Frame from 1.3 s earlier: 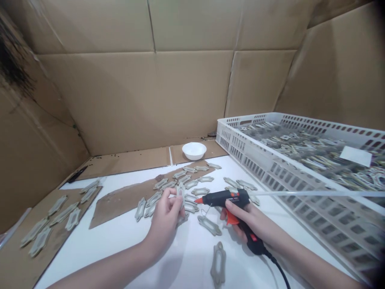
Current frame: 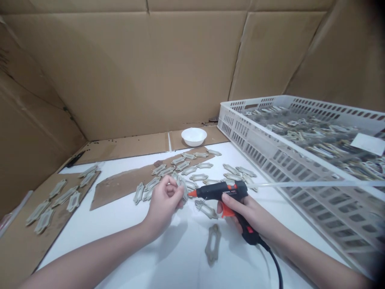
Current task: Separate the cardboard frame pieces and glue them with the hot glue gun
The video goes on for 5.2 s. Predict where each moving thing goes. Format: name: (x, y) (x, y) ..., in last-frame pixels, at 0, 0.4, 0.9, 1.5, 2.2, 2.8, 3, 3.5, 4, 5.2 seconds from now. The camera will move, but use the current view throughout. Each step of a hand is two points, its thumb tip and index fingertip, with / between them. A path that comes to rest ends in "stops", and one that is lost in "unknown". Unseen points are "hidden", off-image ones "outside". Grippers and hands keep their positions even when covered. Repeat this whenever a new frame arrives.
black and orange hot glue gun: (225, 192) (224, 193) (223, 195) (224, 197) (232, 191) (242, 179) (242, 179) (240, 182) (238, 182) (237, 184)
gray cardboard frame piece: (182, 188) (182, 189) (184, 191) (185, 191) (180, 188) (185, 188) (183, 182) (110, 177) (105, 183) (105, 183)
left hand: (184, 186)/(175, 191) (183, 188)/(176, 193) (185, 191)/(178, 195) (186, 192)/(179, 196) (182, 186)/(174, 190) (186, 188)/(182, 191) (181, 182)/(182, 184) (110, 178)/(109, 177) (119, 176)/(117, 177) (143, 193)/(143, 193)
right hand: (220, 193)/(220, 213) (219, 195)/(226, 217) (217, 199)/(226, 218) (217, 201)/(229, 217) (224, 196)/(228, 205) (233, 181)/(234, 197) (231, 182)/(234, 198) (229, 185)/(230, 201) (228, 188)/(234, 208) (228, 188)/(227, 201)

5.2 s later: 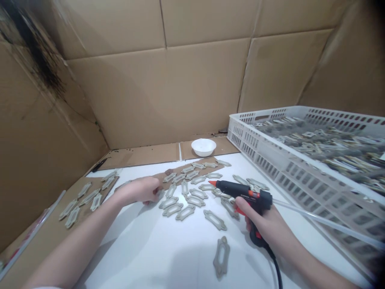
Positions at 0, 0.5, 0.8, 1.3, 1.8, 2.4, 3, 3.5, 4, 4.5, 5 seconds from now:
black and orange hot glue gun: (245, 194) (245, 204) (234, 222) (229, 228) (227, 235) (223, 231) (223, 226) (237, 198) (235, 200) (233, 205) (232, 207)
gray cardboard frame piece: (154, 197) (193, 198) (193, 202) (193, 206) (193, 205) (193, 204) (192, 202) (183, 191) (183, 191) (185, 192) (187, 196)
left hand: (155, 197)/(155, 197) (199, 199)/(196, 200) (197, 201)/(196, 202) (198, 207)/(197, 204) (198, 208)/(197, 204) (197, 208)/(196, 204) (195, 205)/(193, 205) (185, 194)/(182, 199) (185, 193)/(181, 202) (187, 195)/(185, 202) (190, 199)/(185, 206)
right hand: (236, 198)/(236, 211) (236, 208)/(242, 220) (228, 228)/(235, 231) (227, 234)/(231, 232) (231, 235)/(230, 233) (229, 235)/(230, 235) (223, 232)/(232, 236) (230, 201)/(236, 219) (229, 201)/(229, 221) (227, 205)/(238, 229) (225, 208)/(239, 232)

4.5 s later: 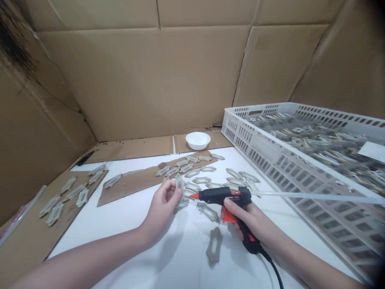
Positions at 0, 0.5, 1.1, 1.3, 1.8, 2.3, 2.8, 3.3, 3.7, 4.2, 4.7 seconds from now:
black and orange hot glue gun: (227, 197) (226, 199) (224, 200) (224, 200) (224, 202) (224, 203) (231, 194) (239, 188) (238, 190) (236, 191) (235, 192)
gray cardboard frame piece: (179, 185) (182, 189) (182, 192) (183, 192) (184, 194) (184, 194) (179, 187) (180, 185) (151, 161) (125, 166) (126, 166)
left hand: (181, 188)/(179, 196) (184, 192)/(179, 199) (185, 194)/(179, 201) (186, 195)/(179, 202) (187, 197)/(179, 202) (187, 197)/(179, 202) (182, 191)/(174, 198) (183, 187)/(178, 192) (153, 162)/(152, 168) (129, 162)/(126, 165) (164, 175)/(160, 174)
right hand: (222, 198)/(232, 220) (220, 201)/(232, 223) (219, 202)/(227, 225) (217, 203)/(226, 223) (217, 205)/(227, 221) (217, 207)/(221, 220) (224, 199)/(227, 213) (231, 190)/(229, 202) (227, 192)/(229, 208) stops

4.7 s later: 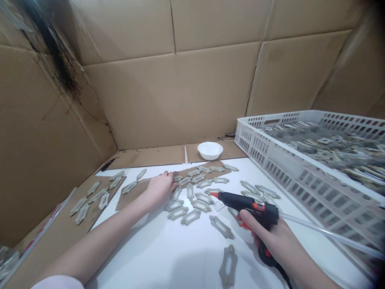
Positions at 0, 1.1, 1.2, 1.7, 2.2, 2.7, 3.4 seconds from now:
black and orange hot glue gun: (250, 207) (243, 230) (244, 234) (241, 236) (236, 238) (232, 242) (231, 242)
gray cardboard frame piece: (177, 179) (193, 194) (194, 196) (198, 207) stops
left hand: (177, 184)/(173, 182) (195, 200)/(195, 206) (197, 204)/(196, 207) (200, 213)/(198, 212) (199, 213)/(196, 215) stops
right hand: (241, 208)/(241, 224) (237, 237)/(247, 242) (237, 241)/(242, 240) (234, 242)/(236, 234) (233, 240)/(232, 235) (234, 241)/(239, 246) (235, 238)/(241, 244)

